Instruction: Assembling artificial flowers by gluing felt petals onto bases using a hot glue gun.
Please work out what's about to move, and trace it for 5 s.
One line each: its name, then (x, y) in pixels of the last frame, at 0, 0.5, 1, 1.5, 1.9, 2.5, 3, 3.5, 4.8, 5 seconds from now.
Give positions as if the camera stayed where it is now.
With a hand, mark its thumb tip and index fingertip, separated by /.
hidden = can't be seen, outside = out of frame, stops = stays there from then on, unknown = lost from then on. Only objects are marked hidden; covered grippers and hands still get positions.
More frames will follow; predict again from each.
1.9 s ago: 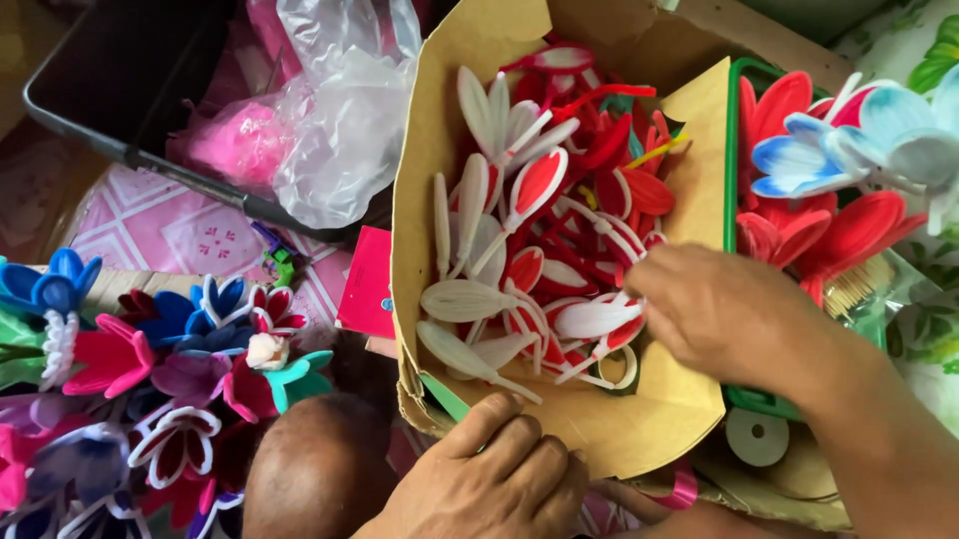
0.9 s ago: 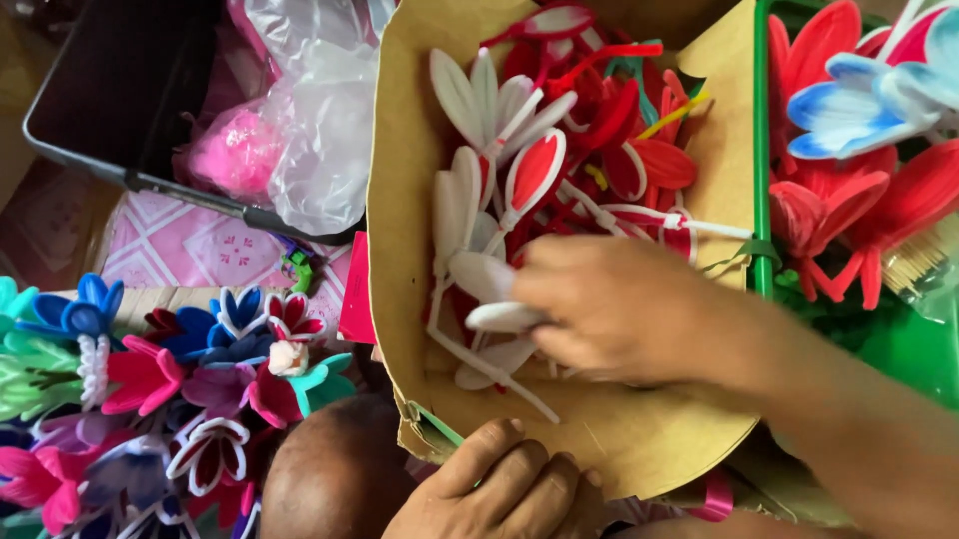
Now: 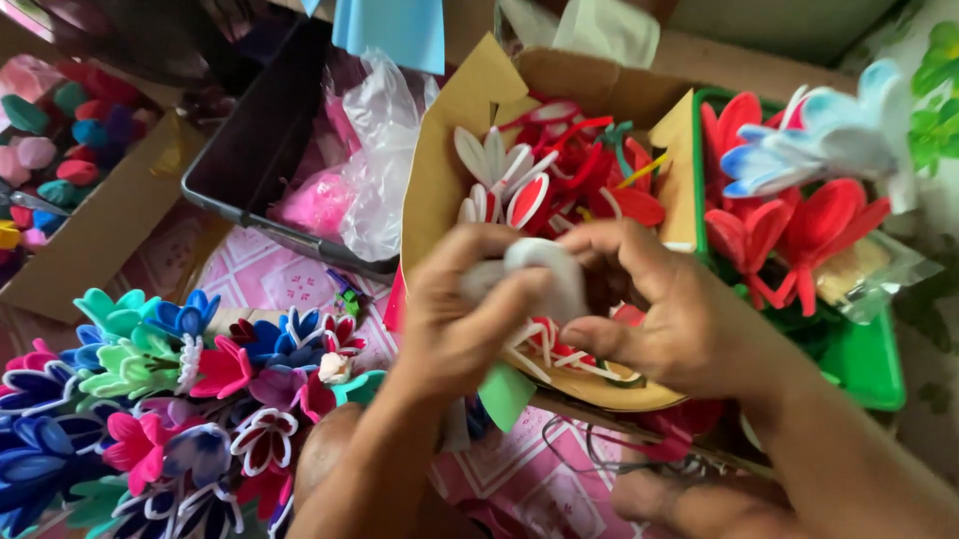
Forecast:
bunch of white petals: (532, 279) (325, 267) (383, 232) (408, 235) (388, 227) (432, 219) (385, 229) (315, 230) (413, 221) (412, 219)
white petal cluster with faint tint: (477, 207) (477, 207) (477, 207) (477, 207) (477, 207) (477, 207) (477, 207) (475, 211) (510, 161) (530, 173)
left hand: (524, 288)/(520, 256) (298, 274)/(273, 181) (413, 216)/(403, 174) (434, 230)/(433, 206) (404, 211)/(376, 156) (441, 210)/(441, 209) (364, 210)/(369, 192) (301, 214)/(285, 165) (427, 228)/(424, 167) (428, 224)/(428, 172)
right hand: (579, 340)/(563, 254) (518, 359)/(513, 353) (543, 244)/(516, 232) (539, 281)/(520, 274) (545, 289)/(534, 283) (523, 278)/(505, 269) (515, 248)/(498, 232) (499, 229)/(489, 217) (536, 191)/(524, 146) (523, 192)/(527, 168)

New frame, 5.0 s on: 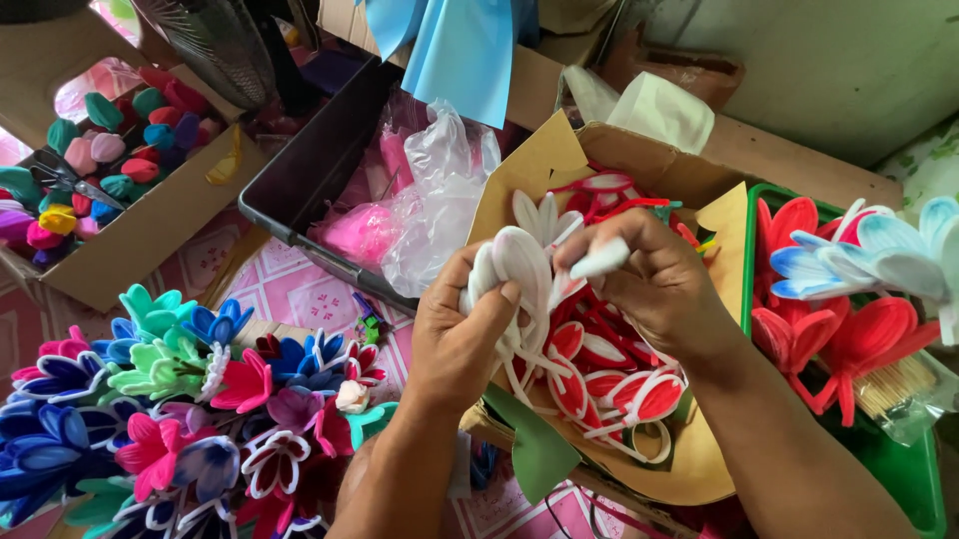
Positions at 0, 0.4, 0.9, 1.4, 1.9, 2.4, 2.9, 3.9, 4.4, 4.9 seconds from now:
bunch of white petals: (499, 281) (500, 280) (500, 287) (498, 298) (415, 292) (433, 296) (440, 297) (435, 305) (454, 315) (493, 306)
white petal cluster with faint tint: (596, 260) (610, 291) (582, 233) (572, 254) (527, 337) (536, 345) (530, 326) (542, 393) (536, 340) (536, 340)
red petal with white rim: (580, 264) (580, 264) (580, 264) (580, 264) (580, 264) (580, 264) (586, 288) (594, 281) stops
left hand: (512, 288)/(516, 249) (511, 289)/(516, 251) (526, 293)/(523, 251) (514, 281)/(518, 258) (408, 272)/(396, 229) (428, 276)/(414, 233) (440, 278)/(429, 234) (437, 288)/(426, 243) (461, 302)/(447, 252) (498, 294)/(489, 246)
right hand: (590, 274)/(595, 257) (595, 283)/(616, 294) (585, 272)/(583, 241) (564, 296)/(557, 280) (568, 297)/(552, 274) (576, 334)/(571, 324) (605, 266)/(589, 257) (565, 387)/(555, 394) (599, 281)/(583, 274) (581, 355)/(564, 353)

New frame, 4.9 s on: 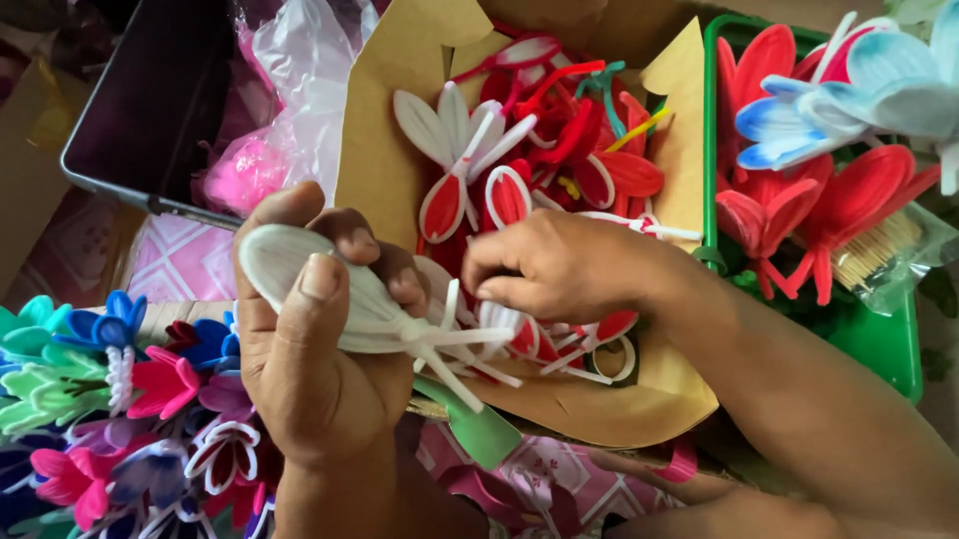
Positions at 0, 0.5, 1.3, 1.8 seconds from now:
bunch of white petals: (322, 292) (373, 282) (548, 299) (588, 209)
left hand: (320, 276)/(299, 196) (393, 278)/(359, 196) (442, 362)/(404, 243) (407, 334)/(389, 240)
right hand: (501, 296)/(483, 295) (477, 320)/(413, 255) (563, 339)/(561, 317) (636, 246)/(582, 186)

